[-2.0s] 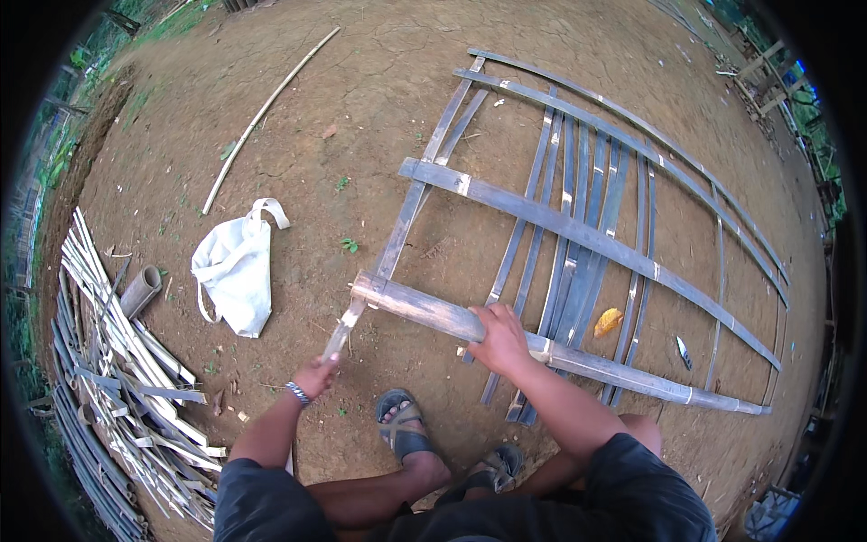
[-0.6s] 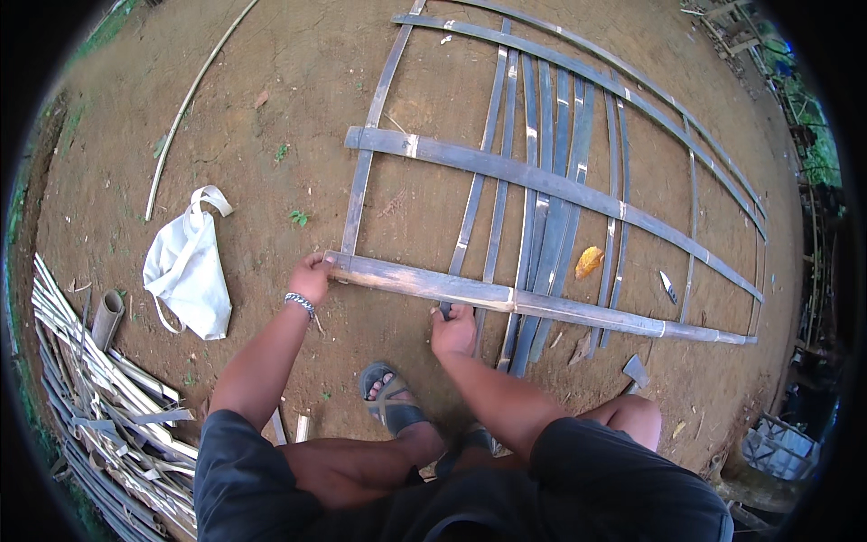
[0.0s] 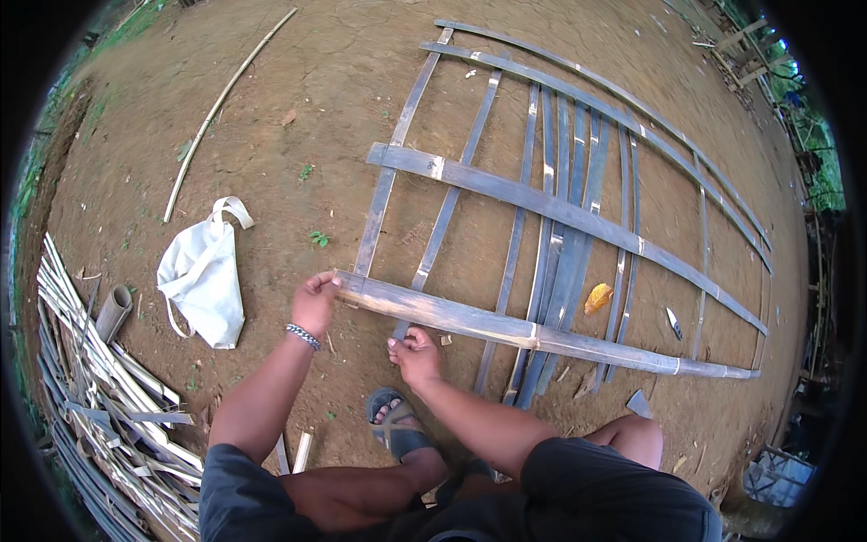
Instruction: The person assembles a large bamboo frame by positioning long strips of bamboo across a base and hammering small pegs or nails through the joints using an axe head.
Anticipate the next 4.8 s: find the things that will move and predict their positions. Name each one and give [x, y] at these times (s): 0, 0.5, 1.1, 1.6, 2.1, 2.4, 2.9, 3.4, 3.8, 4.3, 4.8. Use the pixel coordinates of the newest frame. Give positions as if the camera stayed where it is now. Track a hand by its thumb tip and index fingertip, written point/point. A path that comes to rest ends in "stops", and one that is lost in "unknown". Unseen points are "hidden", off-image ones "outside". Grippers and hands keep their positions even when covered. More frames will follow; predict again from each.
thick bamboo pole: [532, 336] [531, 334] [529, 334] [520, 332] [516, 330] [514, 328] [516, 327] [510, 325] [509, 324] [491, 321] [485, 320]
long narrow bamboo slat: [458, 183] [425, 164] [421, 163] [415, 179] [415, 179] [410, 185] [415, 177] [419, 173] [419, 173] [419, 173] [421, 158]
left hand: [336, 279]/[338, 275] [338, 285]/[339, 277] [340, 284]/[342, 276] [348, 291]/[347, 281] [377, 324]/[359, 320] [388, 322]/[374, 317] [384, 316]/[376, 314] [366, 265]/[353, 255] [363, 259]/[357, 255] [388, 261]/[356, 260] [389, 264]/[354, 261]
right hand: [387, 340]/[396, 334] [372, 316]/[371, 316] [377, 314]/[375, 309] [378, 342]/[385, 327] [414, 327]/[412, 284] [403, 322]/[397, 280] [402, 318]/[392, 275] [392, 317]/[391, 275] [391, 318]/[392, 280] [415, 201]/[429, 175] [420, 149]/[438, 137]

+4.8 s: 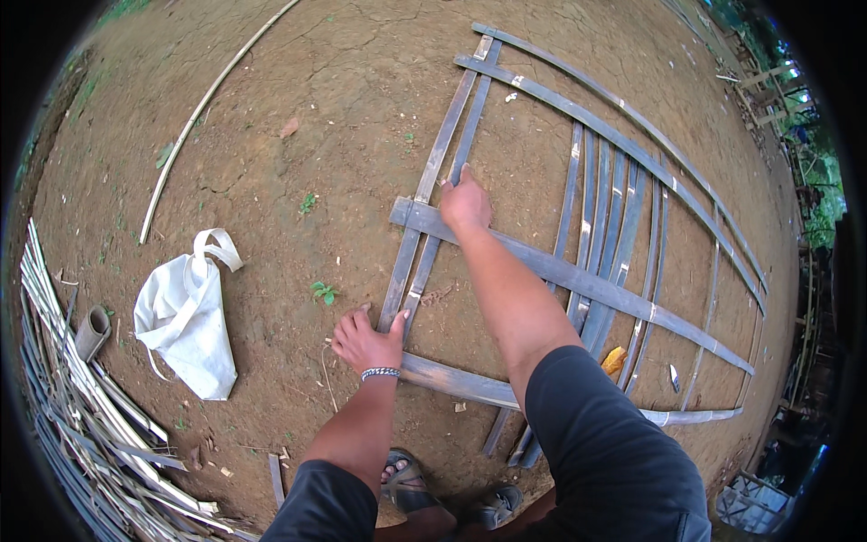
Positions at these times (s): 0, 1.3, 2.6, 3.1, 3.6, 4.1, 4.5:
long narrow bamboo slat: [448, 196] [437, 243] stops
left hand: [402, 316]/[363, 309] [404, 320]/[366, 313] [341, 321]/[332, 309] [344, 319]/[335, 309] [391, 375]/[373, 385] [416, 363]/[394, 378] [406, 365]/[396, 369]
right hand: [447, 184]/[468, 169] [416, 198]/[428, 169] [418, 196]/[432, 166] [421, 195]/[433, 164] [422, 193]/[435, 164] [420, 197]/[435, 168] [416, 202]/[431, 173]

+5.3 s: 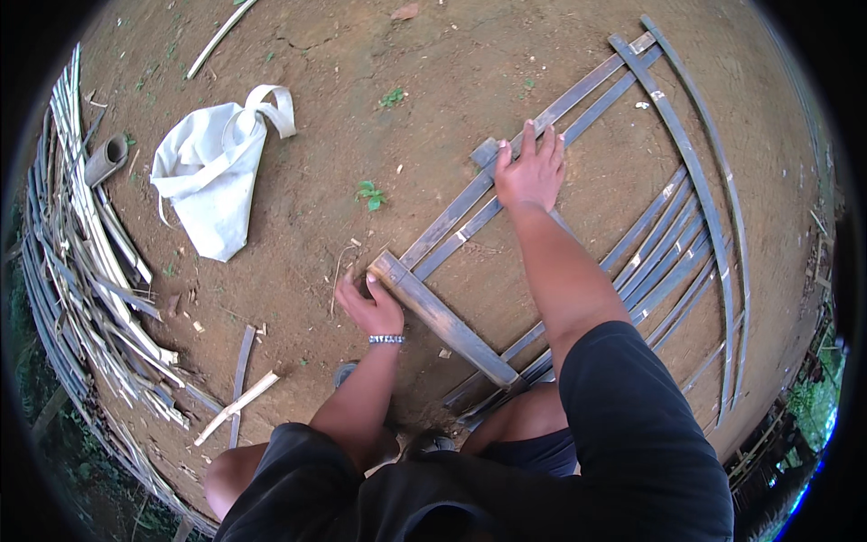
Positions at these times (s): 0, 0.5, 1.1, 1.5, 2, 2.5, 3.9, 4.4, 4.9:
left hand: [371, 275]/[353, 269] [398, 226]/[394, 212] [404, 228]/[400, 215] [405, 230]/[402, 216] [400, 229]/[397, 216] [394, 224]/[391, 211] [147, 380]/[137, 359] [310, 256]/[328, 233] [411, 356]/[454, 304]

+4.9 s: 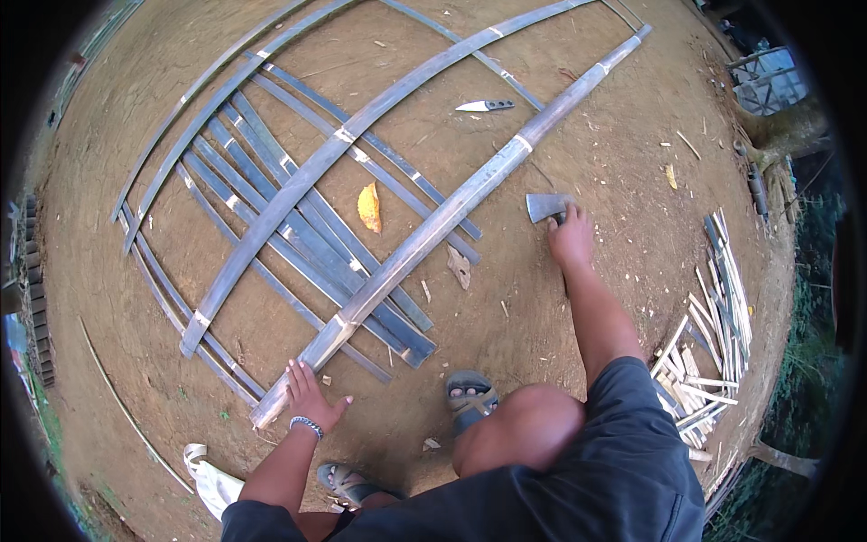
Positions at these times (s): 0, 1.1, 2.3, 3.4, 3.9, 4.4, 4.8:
small knife: [485, 106] [489, 110] [527, 235] [523, 258] stops
wide dark bamboo slat: [301, 230] [301, 230] [301, 230] [324, 251] [325, 252] [307, 245] [307, 245]
left hand: [348, 401]/[298, 363] [357, 403]/[304, 365] [401, 368]/[373, 352] [408, 354]/[389, 336] [417, 375]/[408, 332] [413, 381]/[400, 337] [329, 449]/[323, 427]
right hand: [551, 220]/[567, 202] [502, 116]/[499, 101] [530, 261]/[538, 242] [423, 353]/[416, 318] [430, 351]/[419, 311] [510, 276]/[523, 247] [563, 247]/[579, 228]

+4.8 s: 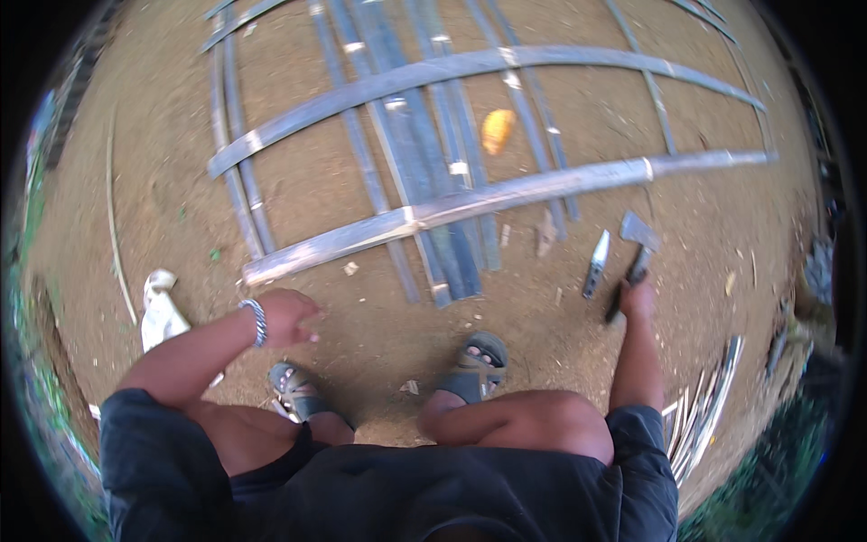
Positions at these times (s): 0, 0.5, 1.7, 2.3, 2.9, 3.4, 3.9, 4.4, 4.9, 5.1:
hand axe: [635, 264] [630, 280] [368, 173] [371, 173] [353, 185] [326, 236] [318, 219] stops
white cloth tote bag: [163, 318] [163, 318] [189, 330] [195, 327] [180, 334] stops
left hand: [313, 341]/[318, 315] [233, 365]/[231, 359] [207, 344]/[212, 346] [207, 343]/[201, 340] [192, 344]/[189, 345] [266, 258]/[272, 252] [264, 267]/[266, 261] [285, 265]/[284, 263] stops
right hand: [622, 281]/[643, 274] [622, 277]/[631, 276] [409, 195]/[410, 151] [407, 198]/[413, 154] [390, 199]/[396, 158] [351, 247]/[376, 229] [344, 239]/[378, 218] stops

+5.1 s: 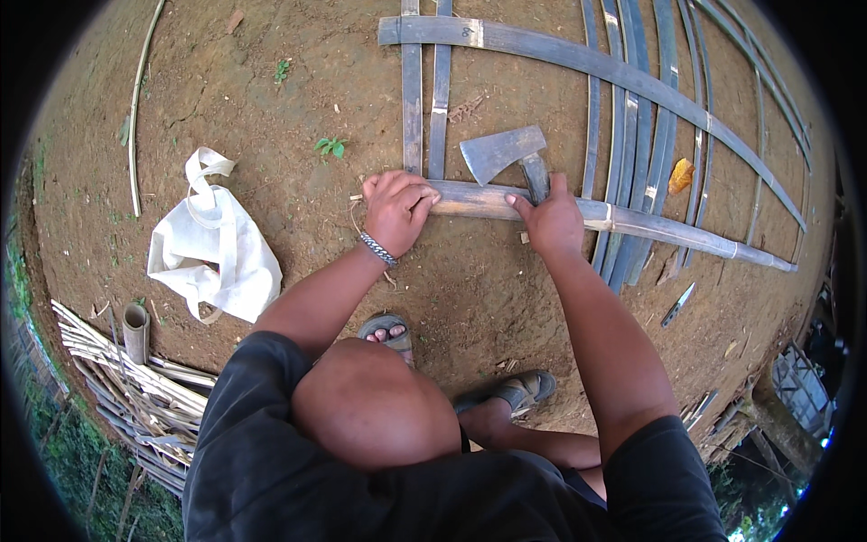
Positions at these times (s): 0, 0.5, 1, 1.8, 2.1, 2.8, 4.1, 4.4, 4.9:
hand axe: [532, 172] [532, 172] [536, 172] [536, 175] [519, 223] [480, 235] [479, 233] [485, 234] [496, 236]
right hand: [511, 198]/[551, 190] [512, 198]/[551, 188] [512, 198]/[552, 188] [517, 198]/[551, 186] [501, 223]/[502, 214] [463, 245]/[483, 210] [462, 248]/[478, 212] [469, 246]/[486, 217] [481, 243]/[500, 216]

